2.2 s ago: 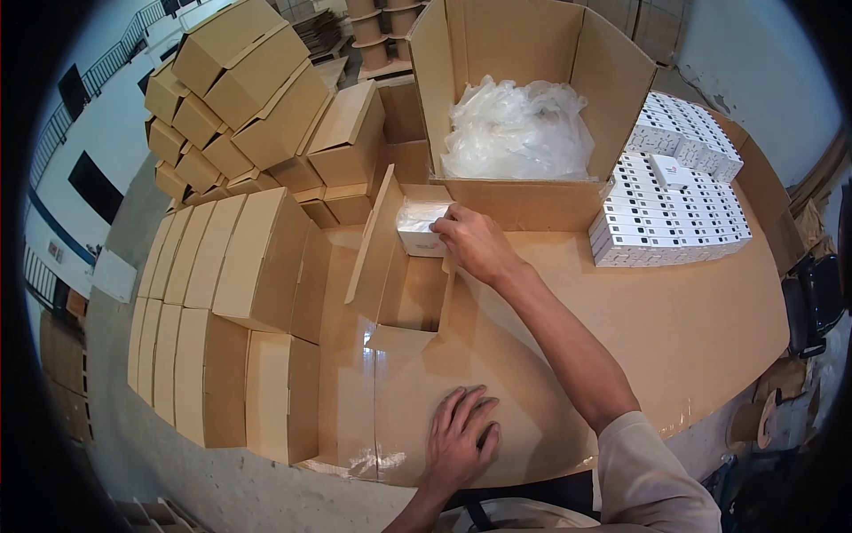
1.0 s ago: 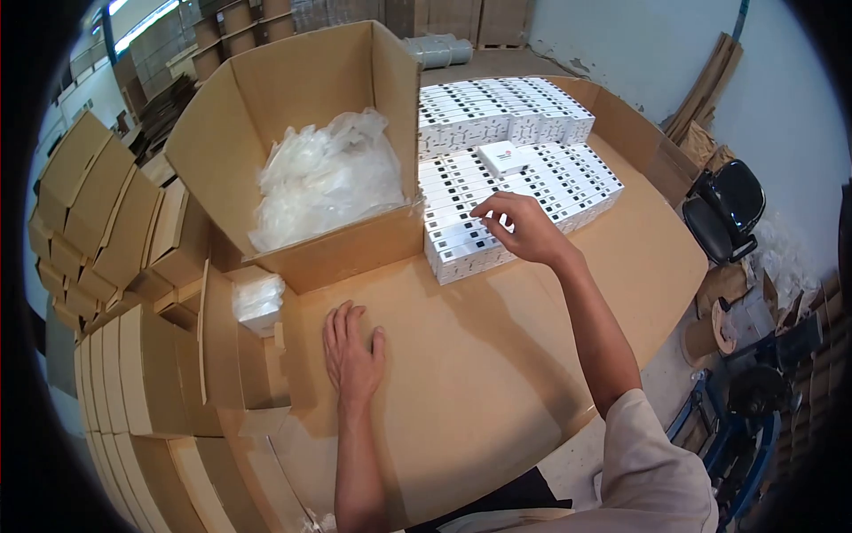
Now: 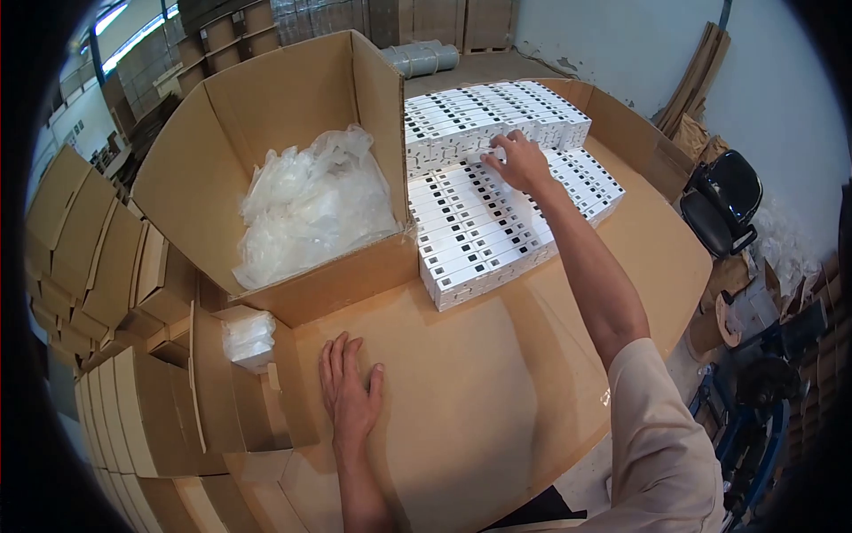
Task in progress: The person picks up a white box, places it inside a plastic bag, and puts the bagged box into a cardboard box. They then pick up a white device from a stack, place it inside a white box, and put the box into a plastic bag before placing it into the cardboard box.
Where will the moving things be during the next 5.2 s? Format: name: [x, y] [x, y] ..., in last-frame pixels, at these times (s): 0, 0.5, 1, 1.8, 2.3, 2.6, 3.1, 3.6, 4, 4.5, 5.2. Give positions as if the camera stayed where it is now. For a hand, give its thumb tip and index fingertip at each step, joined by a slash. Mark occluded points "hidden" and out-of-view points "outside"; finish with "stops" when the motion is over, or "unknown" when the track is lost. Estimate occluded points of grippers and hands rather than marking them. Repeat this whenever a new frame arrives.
white box with red logo: [498, 155] [495, 142] [493, 143] [463, 241] [371, 342] [359, 334] [364, 337] [366, 341] stops
right hand: [483, 160]/[494, 147] [486, 136]/[496, 130] [505, 146]/[500, 129] [486, 236]/[480, 216] [400, 345]/[387, 330] [393, 343]/[391, 328] [395, 342]/[395, 317] [396, 346]/[392, 321] [396, 347]/[391, 324] [414, 349]/[400, 310] [412, 350]/[397, 317]

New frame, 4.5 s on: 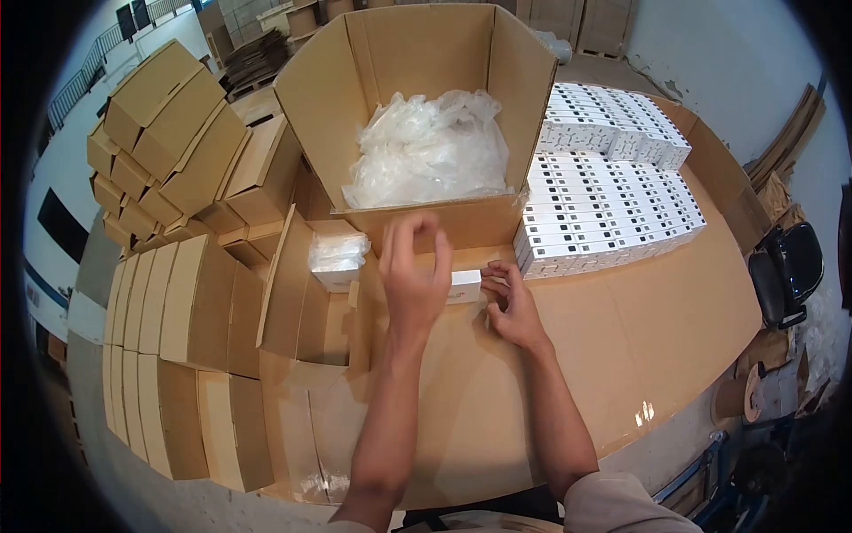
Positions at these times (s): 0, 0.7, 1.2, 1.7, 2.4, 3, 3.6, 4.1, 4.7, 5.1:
clear plastic bag: hidden hidden hidden [427, 167] [401, 139] [459, 335] [465, 343] [470, 335] [468, 336] [461, 337]
left hand: [438, 236]/[429, 220] [427, 150]/[423, 148] [456, 181]/[433, 183] [449, 175]/[422, 183] [415, 141]/[397, 154] [462, 347]/[444, 314] [443, 329]/[428, 307] [451, 325]/[457, 319] [452, 323]/[453, 324] [435, 318]/[442, 320]
right hand: [493, 306]/[491, 266] [491, 306]/[487, 272] [491, 305]/[487, 271] [490, 306]/[486, 272] [499, 305]/[499, 275] [472, 343]/[479, 304] [483, 330]/[495, 338] [495, 304]/[503, 329] [484, 334]/[485, 311] [483, 334]/[487, 323]

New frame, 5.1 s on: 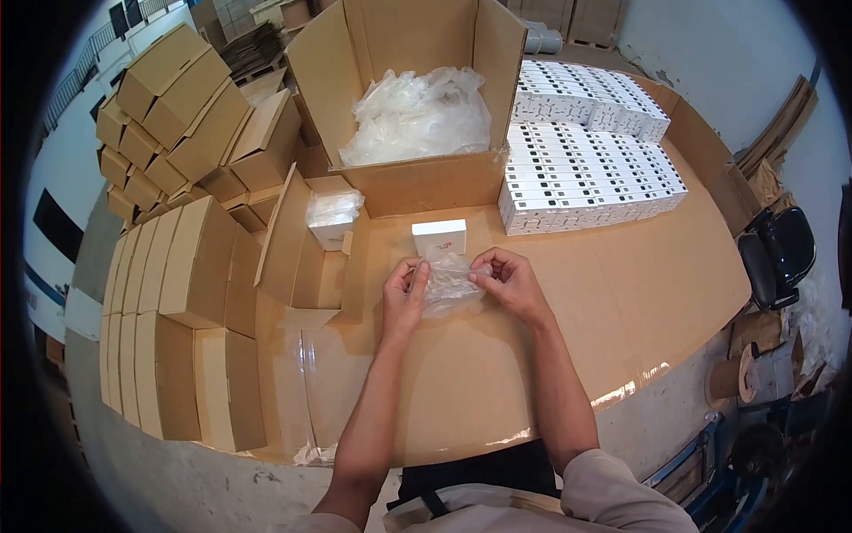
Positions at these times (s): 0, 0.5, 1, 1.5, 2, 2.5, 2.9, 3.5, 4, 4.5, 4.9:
clear plastic bag: [449, 282] [454, 282] [451, 278] [438, 279] [443, 281] [466, 265] [471, 270] [479, 268] [481, 263] [441, 295] [446, 290]
left hand: [424, 263]/[430, 268] [425, 264]/[431, 267] [414, 261]/[425, 267] [402, 258]/[411, 267] [399, 258]/[409, 263] [454, 283]/[446, 263] [443, 274]/[450, 272] [464, 298]/[458, 278] [455, 291]/[451, 268] [405, 262]/[418, 275] [403, 262]/[413, 273]
right hand: [469, 279]/[473, 269] [480, 265]/[486, 275] [483, 253]/[488, 252] [445, 292]/[455, 300] [458, 277]/[463, 290] [466, 265]/[465, 261] [497, 243]/[496, 250] [514, 237]/[508, 246] [518, 238]/[506, 254] [460, 263]/[470, 278] [472, 252]/[473, 271]

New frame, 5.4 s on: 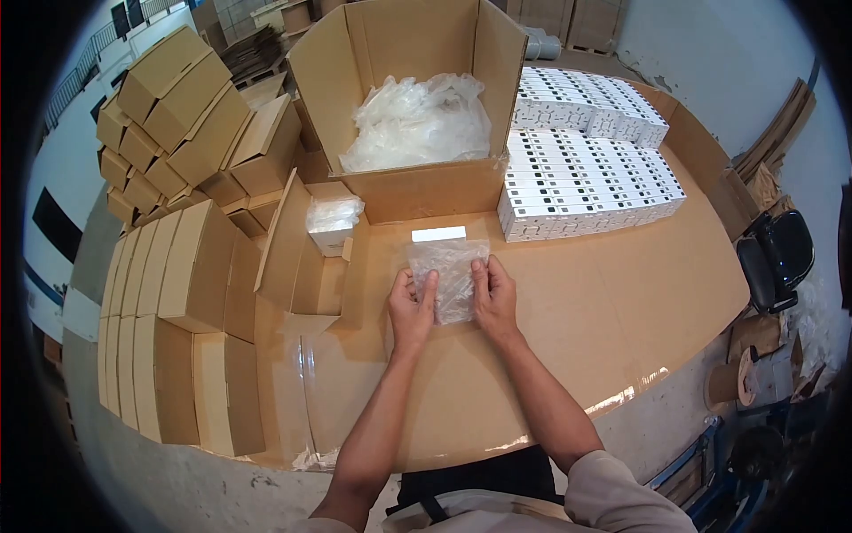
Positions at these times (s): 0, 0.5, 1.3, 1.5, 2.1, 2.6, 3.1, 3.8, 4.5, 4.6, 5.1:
white box with red logo: [439, 240] [439, 240] [439, 240] [439, 240] [439, 240] [439, 240] [438, 241] [487, 212] [472, 232] [473, 234] [467, 251]
clear plastic bag: [450, 278] [455, 287] [447, 287] [448, 297] [443, 299] [454, 285] [453, 281] [458, 284] [456, 285] stops
left hand: [436, 274]/[429, 275] [461, 292]/[443, 270] [458, 291]/[443, 276] [459, 295]/[448, 284] [466, 315]/[455, 306] [458, 305]/[450, 293] [458, 304]/[450, 291] [463, 305]/[453, 294] [460, 299]/[451, 291] stops
right hand: [473, 262]/[477, 282] [469, 274]/[474, 255] [473, 288]/[474, 279] [462, 291]/[463, 280] [451, 297]/[451, 290] [496, 229]/[493, 220] [457, 253]/[458, 233] [511, 230]/[522, 225] [506, 240]/[515, 236] [507, 240]/[515, 235] [500, 243]/[507, 239]

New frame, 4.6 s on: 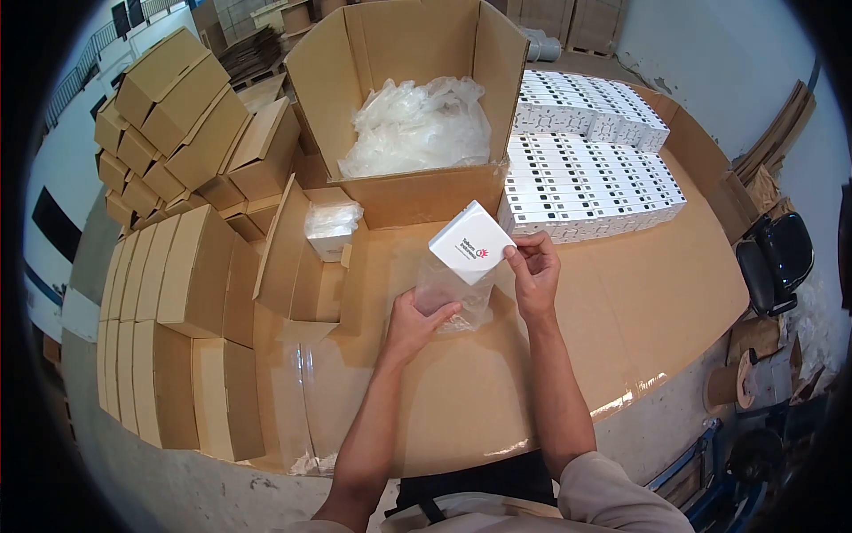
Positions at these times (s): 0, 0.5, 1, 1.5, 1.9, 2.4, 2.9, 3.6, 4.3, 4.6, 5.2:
white box with red logo: [473, 243] [466, 259] [458, 265] [439, 258] [440, 269] [441, 277] [438, 279] [442, 278] [451, 292] stops
clear plastic bag: [455, 293] [454, 297] [452, 300] [435, 291] [441, 297] [444, 298] [439, 297] [443, 293] stops
left hand: [459, 306]/[449, 298] [460, 308]/[450, 294] [449, 291]/[445, 281] [426, 277]/[428, 273] [424, 275]/[429, 275] [425, 276]/[430, 275] [402, 275]/[416, 273] [405, 273]/[407, 274] [401, 273]/[405, 269] [393, 274]/[395, 268] [436, 288]/[433, 278]
right hand: [507, 248]/[515, 243] [500, 250]/[507, 246] [489, 255]/[495, 250] [453, 282]/[468, 230] [457, 281]/[464, 238] [461, 275]/[462, 247] [454, 281]/[452, 254] [457, 275]/[455, 252] [466, 272]/[462, 264] [454, 287]/[454, 251] [457, 289]/[450, 280]

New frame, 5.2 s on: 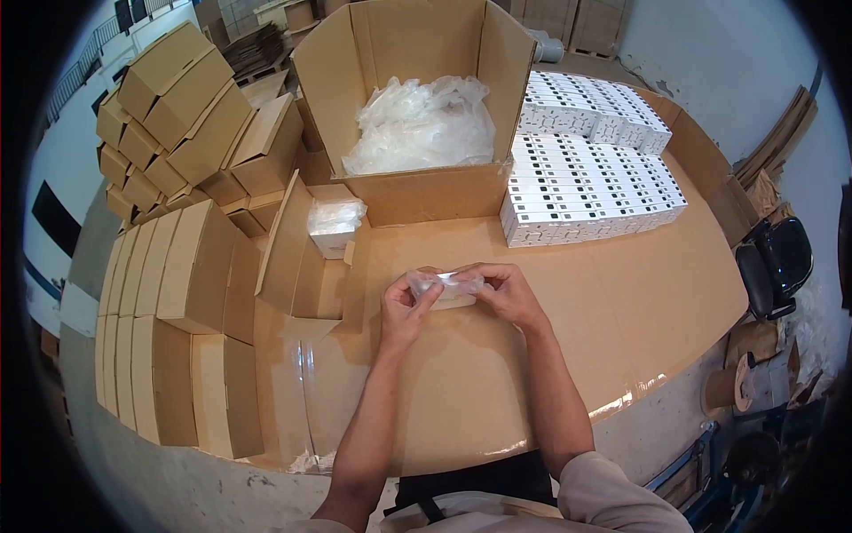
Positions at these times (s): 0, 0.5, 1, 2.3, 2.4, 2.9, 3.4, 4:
left hand: [439, 286]/[436, 276] [433, 277]/[425, 276] [431, 276]/[423, 275] [430, 276]/[415, 270] [430, 275]/[408, 266] [453, 295]/[451, 275] [450, 290]/[441, 273] [447, 289]/[435, 270]
right hand: [461, 288]/[454, 278] [463, 277]/[476, 284] [472, 281]/[474, 269] [467, 291]/[460, 274] [469, 284]/[465, 267] [469, 284]/[465, 267] [474, 288]/[467, 273] [471, 288]/[466, 256]

